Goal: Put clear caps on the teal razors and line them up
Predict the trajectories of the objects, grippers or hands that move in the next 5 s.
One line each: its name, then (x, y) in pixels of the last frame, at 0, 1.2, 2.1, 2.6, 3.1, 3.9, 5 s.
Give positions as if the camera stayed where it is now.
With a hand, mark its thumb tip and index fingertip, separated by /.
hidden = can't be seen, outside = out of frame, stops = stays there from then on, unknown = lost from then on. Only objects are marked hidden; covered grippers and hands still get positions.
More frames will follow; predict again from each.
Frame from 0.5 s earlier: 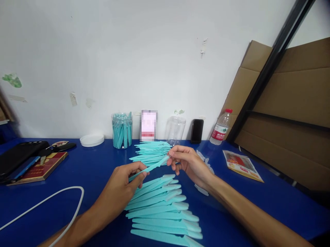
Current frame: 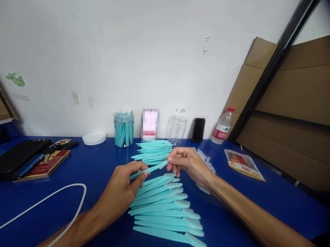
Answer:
teal razor: (150, 169) (155, 179) stops
teal razor: hidden hidden hidden hidden hidden (154, 157) (150, 144)
clear razor cap: (163, 164) (171, 175) stops
clear razor cap: hidden hidden hidden (188, 157) (182, 154) (182, 148) (171, 154)
left hand: (149, 170)/(147, 181) (175, 242)/(178, 208) (150, 172)/(158, 160) (143, 164)/(144, 163) (138, 164)/(141, 167) (132, 162)/(132, 168) (137, 160)/(133, 167)
right hand: (168, 159)/(170, 163) (199, 171)/(199, 167) (201, 171)/(200, 170) (191, 159)/(193, 159) (184, 155)/(187, 156) (183, 149)/(183, 148) (175, 152)/(177, 152)

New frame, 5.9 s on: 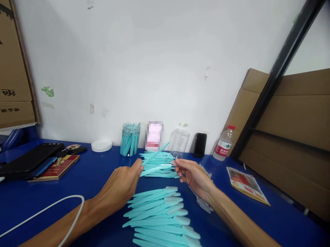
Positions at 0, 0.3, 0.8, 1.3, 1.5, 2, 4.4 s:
teal razor: (157, 169) (157, 170) (154, 175) (154, 182) (154, 184) (152, 194) hidden
teal razor: (155, 155) (156, 156) (157, 158) (161, 160) (161, 158) (159, 152) (162, 163)
clear razor cap: (174, 165) (173, 165) (168, 172) (168, 180) (168, 182) (169, 191) hidden
left hand: (141, 168)/(138, 176) (141, 169)/(139, 176) (143, 172)/(141, 179) (147, 175)/(143, 184) (147, 175)/(143, 184) (143, 166)/(141, 177) (147, 173)/(144, 182)
right hand: (176, 160)/(172, 164) (176, 160)/(173, 164) (170, 170)/(169, 173) (169, 180)/(170, 184) (168, 183)/(167, 185) (175, 207)/(175, 204) outside

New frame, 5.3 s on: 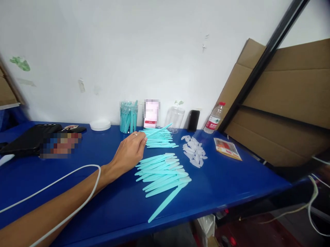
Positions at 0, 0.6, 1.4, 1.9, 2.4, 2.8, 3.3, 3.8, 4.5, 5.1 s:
teal razor: (157, 132) (158, 134) (157, 132) (159, 135) (155, 133) (158, 139) (158, 138) (159, 138) (157, 140) (157, 156)
teal razor: (168, 200) (168, 200) (157, 191) (164, 186) hidden hidden hidden hidden hidden hidden
clear razor cap: hidden hidden hidden hidden hidden hidden (175, 130) (175, 130) (169, 137) (170, 152)

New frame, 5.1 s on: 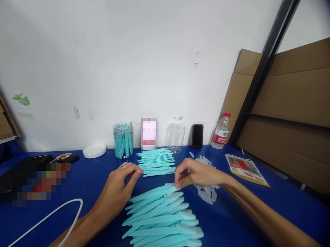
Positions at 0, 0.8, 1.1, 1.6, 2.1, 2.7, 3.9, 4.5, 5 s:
teal razor: hidden (163, 172) (155, 180) (155, 168) (153, 169) (153, 169) (153, 175) (158, 184) (154, 191)
clear razor cap: hidden hidden (191, 173) (178, 160) (169, 163) (169, 161) (165, 171) (172, 182) (170, 186)
left hand: (142, 171)/(143, 178) (139, 179)/(155, 178) (143, 180)/(148, 178) (139, 172)/(137, 181) (137, 171)/(136, 179) (138, 172)/(137, 180) (140, 175)/(139, 184) (145, 185)/(145, 193) (146, 190)/(143, 201)
right hand: (177, 190)/(178, 190) (189, 164)/(191, 164) (195, 180)/(198, 177) (179, 162)/(180, 163) (171, 164)/(171, 165) (172, 162)/(171, 164) (169, 171)/(170, 171) (176, 185)/(176, 181) (178, 196)/(176, 190)

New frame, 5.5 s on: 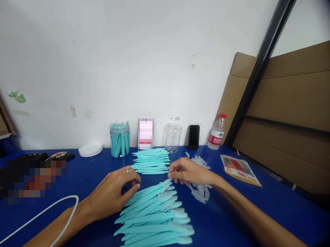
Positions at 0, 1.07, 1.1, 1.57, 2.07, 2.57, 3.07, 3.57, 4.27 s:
teal razor: (154, 172) (160, 169) (160, 169) (162, 171) (165, 174) (163, 174) (164, 171) (155, 158) (150, 163)
left hand: (139, 183)/(139, 188) (143, 196)/(149, 195) (144, 196)/(150, 195) (134, 200)/(131, 192) (120, 192)/(112, 201) (119, 202)/(117, 204) (129, 198)/(130, 203) (148, 178)/(152, 163) (134, 167)/(135, 169)
right hand: (169, 177)/(174, 182) (175, 176)/(177, 176) (176, 176)/(177, 177) (177, 177)/(178, 179) (185, 176)/(183, 179) (187, 178)/(182, 180) (186, 176)/(179, 178) (178, 166)/(175, 168) (184, 179)/(191, 178)

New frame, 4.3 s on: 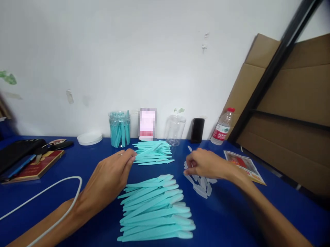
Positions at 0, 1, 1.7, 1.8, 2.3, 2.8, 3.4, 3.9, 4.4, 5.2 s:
teal razor: (151, 154) (151, 156) (151, 157) (151, 157) (153, 164) (152, 166) (150, 182) stops
clear razor cap: (187, 172) (166, 156) (170, 155) (170, 155) (167, 160) (164, 165) (167, 177) stops
left hand: (134, 158)/(135, 159) (133, 160)/(135, 168) (134, 160)/(135, 168) (133, 160)/(134, 167) (138, 165)/(139, 174) (137, 165)/(140, 172) (127, 149)/(133, 152) (132, 153)/(136, 154) (135, 163)/(138, 166) (134, 164)/(146, 167)
right hand: (185, 172)/(193, 171) (169, 159)/(169, 154) (173, 157)/(172, 150) (174, 157)/(173, 150) (168, 163)/(170, 156) (165, 168)/(170, 163) (172, 179)/(174, 181) (177, 172)/(178, 173) (187, 164)/(185, 160) (188, 164)/(188, 162)

